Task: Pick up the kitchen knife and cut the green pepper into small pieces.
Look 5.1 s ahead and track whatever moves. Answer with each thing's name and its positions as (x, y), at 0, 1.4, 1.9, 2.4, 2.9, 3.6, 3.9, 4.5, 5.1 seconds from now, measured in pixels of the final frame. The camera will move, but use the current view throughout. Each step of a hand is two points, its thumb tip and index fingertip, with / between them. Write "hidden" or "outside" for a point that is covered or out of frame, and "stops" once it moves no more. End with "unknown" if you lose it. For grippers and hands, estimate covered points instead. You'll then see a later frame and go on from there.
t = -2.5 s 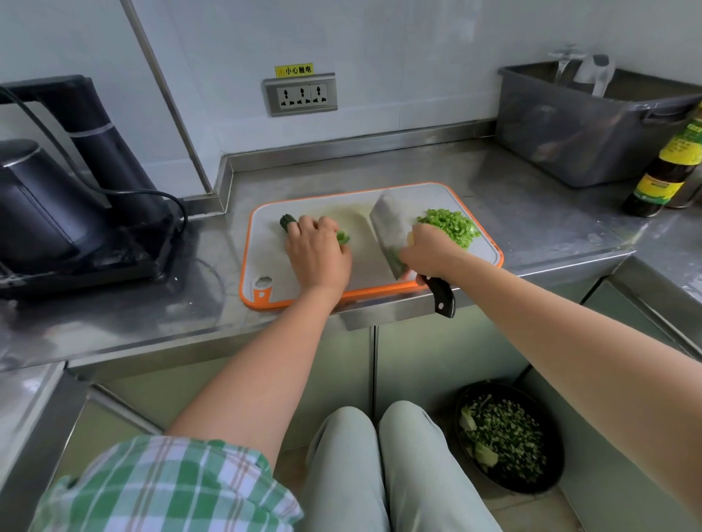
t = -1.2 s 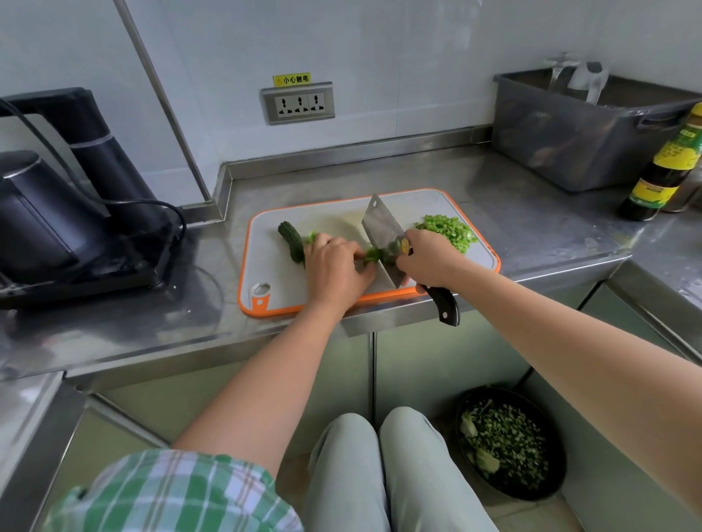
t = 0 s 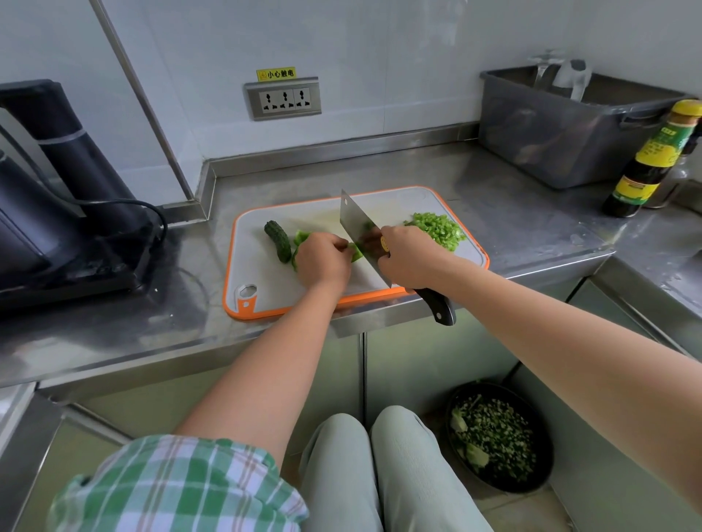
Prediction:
cleaver with black handle: (374, 246) (366, 245) (373, 231) (368, 245) (359, 244) (402, 216) (398, 222) (396, 230) (398, 230)
left hand: (352, 245)/(349, 245) (351, 249)/(347, 244) (351, 250)/(346, 244) (349, 249)/(348, 245) (351, 250)/(347, 244) (334, 253)/(359, 229) (350, 250)/(360, 242) (340, 229)/(348, 224) (350, 230)/(360, 230)
right hand: (391, 255)/(386, 248) (388, 252)/(383, 261) (388, 244)/(386, 243) (388, 254)/(384, 254) (372, 258)/(374, 260) (414, 231)/(410, 228) (410, 239)/(408, 234) (409, 241)/(408, 236) (415, 239)/(407, 241)

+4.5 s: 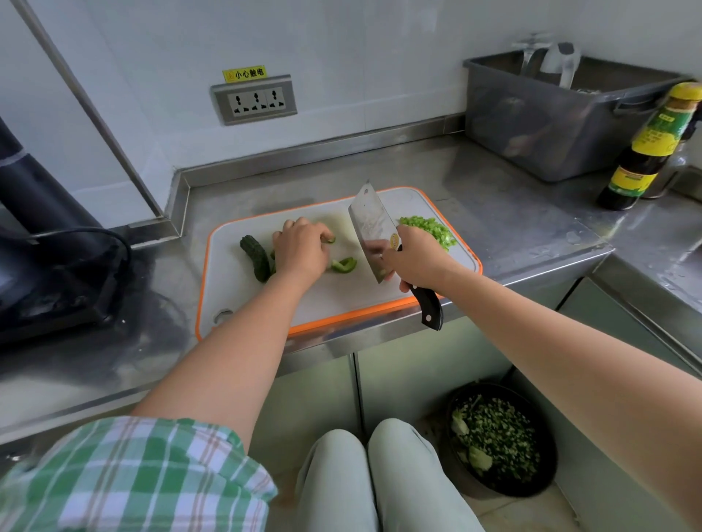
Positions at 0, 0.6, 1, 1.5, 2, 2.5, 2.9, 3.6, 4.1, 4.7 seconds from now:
cleaver with black handle: (381, 240) (382, 242) (399, 244) (392, 254) (382, 232) (398, 237) (384, 246) (377, 253) (367, 250) (349, 253)
left hand: (322, 240)/(331, 234) (331, 243)/(343, 241) (350, 265)/(350, 256) (344, 263)/(343, 253) (350, 222)/(357, 213) (343, 248)/(347, 237) (340, 267)/(338, 241) (352, 267)/(340, 253) (340, 269)/(344, 264) (346, 267)/(348, 269)
right hand: (395, 252)/(395, 246) (401, 251)/(393, 254) (415, 254)/(413, 256) (407, 259)/(408, 263) (393, 240)/(401, 250) (411, 251)/(414, 256) (402, 258)/(406, 261) (398, 259)/(399, 264) (386, 252)/(391, 255) (372, 264)/(369, 258)

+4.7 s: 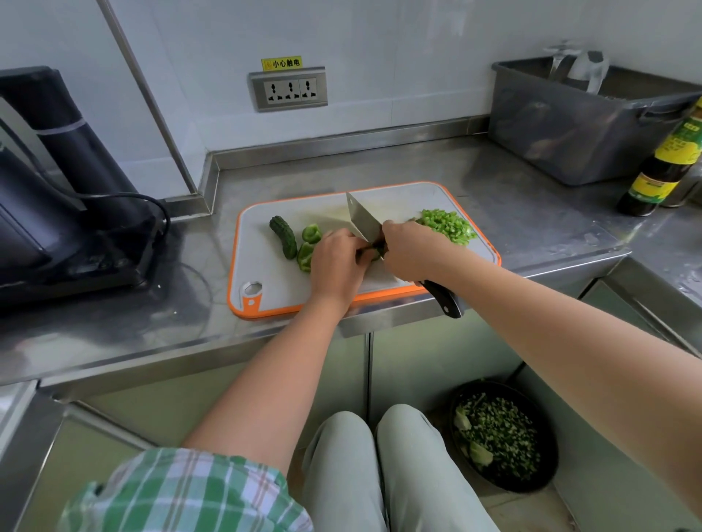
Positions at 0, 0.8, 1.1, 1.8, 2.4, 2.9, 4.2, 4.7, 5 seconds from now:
left hand: (371, 251)/(372, 254) (372, 252)/(371, 252) (371, 252)/(371, 250) (361, 258)/(362, 269) (368, 254)/(370, 252) (371, 255)/(372, 253) (357, 254)/(360, 263) (358, 256)/(363, 256) (355, 255)/(358, 264)

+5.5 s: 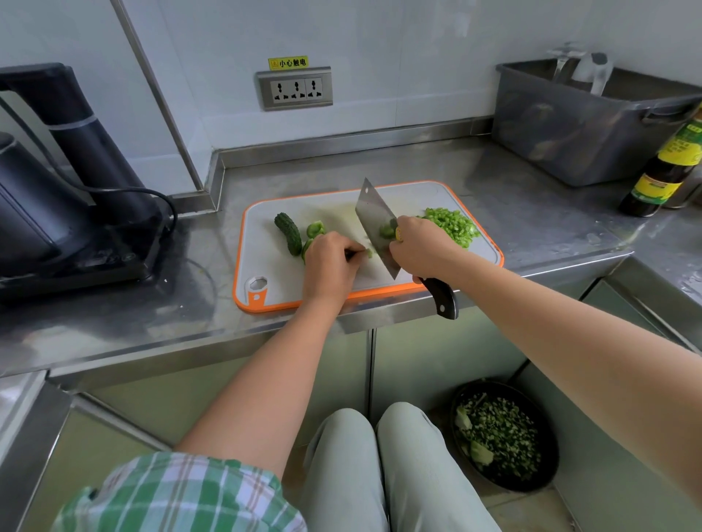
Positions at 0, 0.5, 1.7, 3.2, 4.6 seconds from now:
cleaver with black handle: (384, 236) (381, 241) (383, 243) (373, 251) (410, 237)
left hand: (363, 254)/(364, 251) (358, 256)/(357, 262) (360, 257)/(363, 260) (346, 254)/(348, 250) (319, 255)/(302, 242)
right hand: (403, 243)/(403, 241) (400, 247)/(396, 246) (403, 247)/(400, 249) (388, 261)/(386, 259) (421, 247)/(416, 246)

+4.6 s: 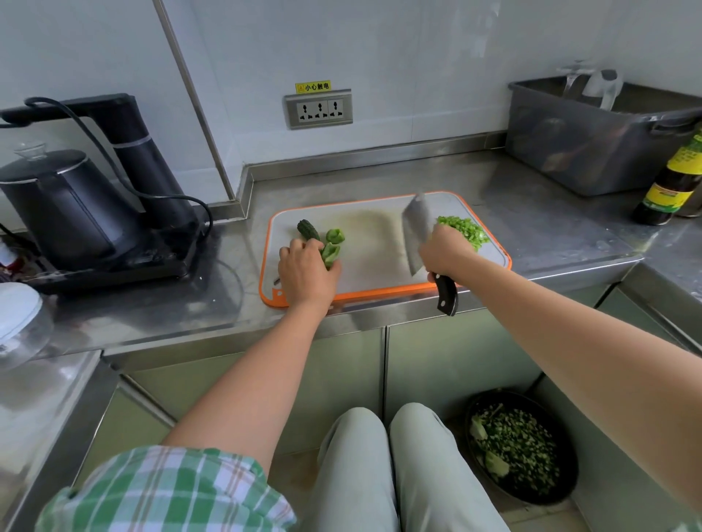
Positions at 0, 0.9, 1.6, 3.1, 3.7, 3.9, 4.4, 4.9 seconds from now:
cleaver with black handle: (420, 241) (426, 245) (391, 256) (408, 248) (403, 248) (406, 247) (403, 243) (393, 243)
green pepper piece: (329, 255) (369, 261) (366, 263) (380, 253) stops
left hand: (336, 258)/(321, 245) (361, 268)/(363, 254) (368, 261)/(365, 260) (379, 248)/(378, 244) (375, 250)/(374, 253) (378, 248)/(377, 238) (381, 253)/(377, 258) (376, 254)/(377, 261)
right hand: (431, 250)/(426, 250) (440, 255)/(437, 252) (410, 265)/(409, 271) (422, 252)/(425, 254) (418, 254)/(420, 254) (423, 252)/(422, 253) (416, 246)/(418, 247) (407, 251)/(408, 247)

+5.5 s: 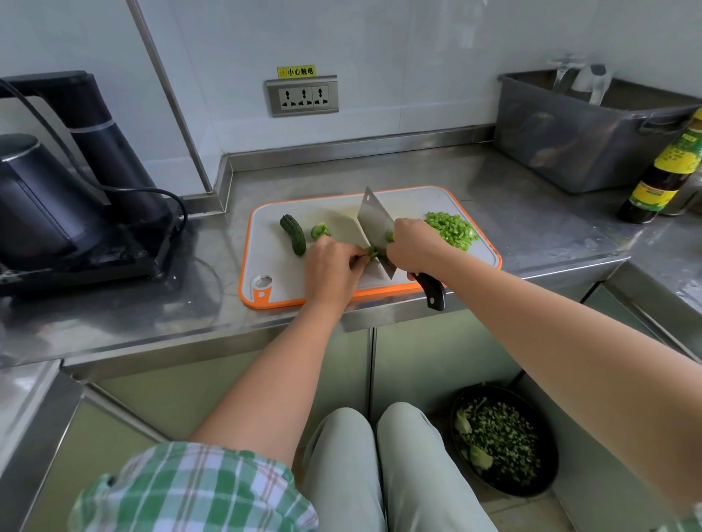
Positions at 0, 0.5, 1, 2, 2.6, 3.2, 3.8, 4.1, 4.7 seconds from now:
cleaver with black handle: (383, 238) (390, 226) (388, 245) (384, 240) (373, 238) (382, 245) (373, 241) (365, 232) (416, 213)
green pepper piece: (366, 253) (369, 253) (366, 255) (362, 255) (359, 259) (358, 257) (359, 259) (358, 259) (383, 252)
left hand: (364, 256)/(363, 258) (363, 255)/(363, 259) (365, 257)/(363, 263) (360, 259)/(363, 258) (363, 258)/(364, 263) (360, 258)/(361, 258) (362, 258)/(360, 264) (365, 257)/(365, 261) (365, 258)/(388, 236)
right hand: (402, 249)/(399, 249) (410, 233)/(407, 232) (402, 252)/(401, 247) (400, 244)/(401, 244) (392, 249)/(389, 245) (396, 251)/(394, 246) (390, 251)/(389, 248) (385, 246)/(383, 245) (422, 220)/(421, 225)

